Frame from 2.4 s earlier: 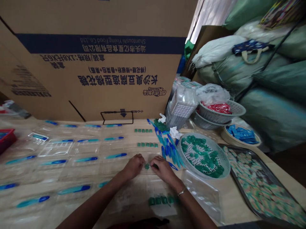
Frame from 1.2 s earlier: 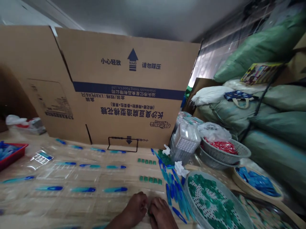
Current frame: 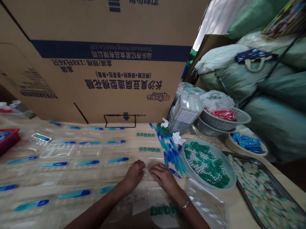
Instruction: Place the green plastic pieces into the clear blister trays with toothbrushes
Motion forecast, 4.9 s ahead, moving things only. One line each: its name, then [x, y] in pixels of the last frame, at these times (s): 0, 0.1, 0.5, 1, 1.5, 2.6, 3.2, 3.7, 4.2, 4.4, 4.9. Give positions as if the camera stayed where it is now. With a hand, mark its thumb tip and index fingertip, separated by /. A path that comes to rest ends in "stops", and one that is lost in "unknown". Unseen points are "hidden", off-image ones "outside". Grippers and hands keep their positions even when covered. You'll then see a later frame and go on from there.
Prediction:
left hand: [140, 172]/[145, 172] [141, 173]/[146, 172] [154, 174]/[153, 172] [147, 176]/[150, 174] [153, 171]/[155, 176] [145, 174]/[147, 174] [145, 168]/[146, 172] [146, 168]/[147, 169] [148, 168]/[147, 171] [146, 167]/[149, 168] [150, 14]/[159, 8]
right hand: [152, 173]/[148, 174] [154, 171]/[150, 170] [154, 172]/[156, 173] [158, 178]/[156, 179] [191, 157]/[187, 156] [153, 174]/[149, 173] [195, 159]/[192, 159] [200, 158]/[198, 155] [199, 155]/[198, 155] [200, 149]/[198, 148] unknown

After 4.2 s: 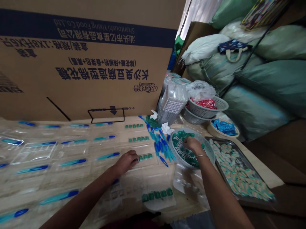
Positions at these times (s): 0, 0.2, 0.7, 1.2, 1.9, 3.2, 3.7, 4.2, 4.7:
left hand: [138, 160]/[138, 163] [137, 160]/[140, 160] outside [133, 164]/[135, 160] [124, 162]/[129, 161] [124, 193]/[126, 190] [120, 183]/[122, 186] [125, 183]/[127, 180] [148, 176]/[148, 173]
right hand: [185, 142]/[184, 143] [186, 137]/[184, 136] unknown

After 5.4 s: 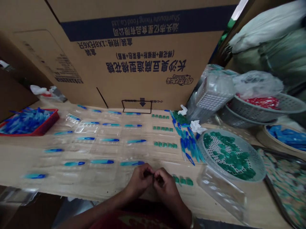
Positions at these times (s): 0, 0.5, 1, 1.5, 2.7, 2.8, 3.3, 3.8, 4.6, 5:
small green plastic piece: [154, 177] [161, 180] [169, 183] [178, 185] [183, 167] stops
small green plastic piece: hidden hidden hidden hidden hidden hidden [183, 157] [177, 163] stops
clear plastic blister tray: hidden [139, 152] [171, 165] stops
left hand: [151, 179]/[155, 177] [137, 155]/[140, 153] [170, 167]/[172, 167] [180, 186]/[181, 185] [182, 169]/[185, 172] [181, 169]/[184, 172] [187, 159]/[181, 156] [174, 166]/[175, 163] [173, 166]/[176, 164] [174, 166]/[178, 167]
right hand: [156, 181]/[156, 181] [178, 197]/[179, 196] [178, 211]/[175, 207] [181, 188]/[183, 188] [213, 149]/[208, 146] [213, 148]/[209, 145] [184, 162]/[183, 159] [179, 166]/[175, 160] [184, 172]/[181, 175] [187, 175]/[183, 175]

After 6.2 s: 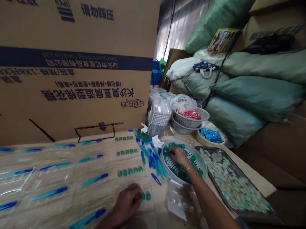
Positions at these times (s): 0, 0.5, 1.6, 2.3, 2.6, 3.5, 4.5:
small green plastic piece: hidden [143, 188] [133, 225] [132, 202] hidden hidden [137, 194]
left hand: [138, 201]/[143, 199] [141, 193]/[141, 187] [129, 227]/[130, 224] [125, 201]/[130, 200] [125, 200]/[130, 199] [133, 194]/[134, 197] [136, 199]/[137, 199]
right hand: [172, 154]/[169, 152] [144, 189]/[143, 185] [134, 226]/[132, 221] [140, 196]/[138, 201] [137, 205]/[132, 209] [137, 198]/[133, 198] [138, 198]/[137, 196]

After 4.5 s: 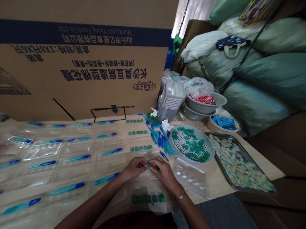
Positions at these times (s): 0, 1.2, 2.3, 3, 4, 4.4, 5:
small green plastic piece: [161, 164] [161, 164] [161, 164] [161, 164] [164, 169] [165, 171] [158, 163]
small green plastic piece: hidden hidden hidden [144, 191] [144, 163] hidden hidden
clear plastic blister tray: [145, 169] [145, 169] [145, 169] [145, 169] [148, 168] [155, 169] [149, 168]
left hand: [147, 168]/[148, 168] [140, 170]/[146, 168] [150, 133]/[147, 133] [144, 193]/[142, 185] [137, 166]/[142, 162] [145, 166]/[147, 169] [147, 186]/[149, 175]
right hand: [149, 167]/[148, 165] [146, 170]/[146, 169] [176, 132]/[176, 135] [144, 193]/[146, 193] [144, 166]/[144, 165] [168, 171]/[168, 173] [184, 182]/[186, 181]

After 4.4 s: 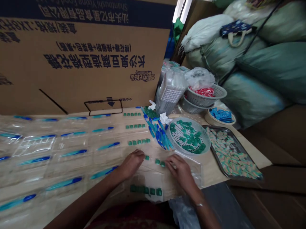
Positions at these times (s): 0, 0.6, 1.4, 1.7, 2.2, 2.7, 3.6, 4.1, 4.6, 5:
small green plastic piece: [163, 164] [155, 156] stops
small green plastic piece: [157, 162] [150, 157] stops
clear plastic blister tray: [153, 162] [147, 161] [144, 160] stops
clear plastic blister tray: hidden [182, 165] [188, 166] [184, 170] [146, 164] [146, 160] [145, 164] stops
left hand: [143, 159]/[145, 162] [145, 178]/[147, 168] [172, 185]/[178, 176] [168, 167]/[165, 154] [144, 160]/[141, 153] [136, 153]/[134, 149] [136, 158]/[133, 148] [143, 181]/[144, 179] [141, 190]/[144, 188] [147, 188]/[142, 187]
right hand: [166, 164]/[165, 165] [180, 174]/[183, 172] [182, 172]/[181, 176] [176, 178]/[172, 180] [184, 137]/[181, 137] [184, 134]/[182, 134] [169, 144]/[169, 143] [148, 182]/[140, 177] [145, 190]/[139, 188] [146, 194]/[148, 190]

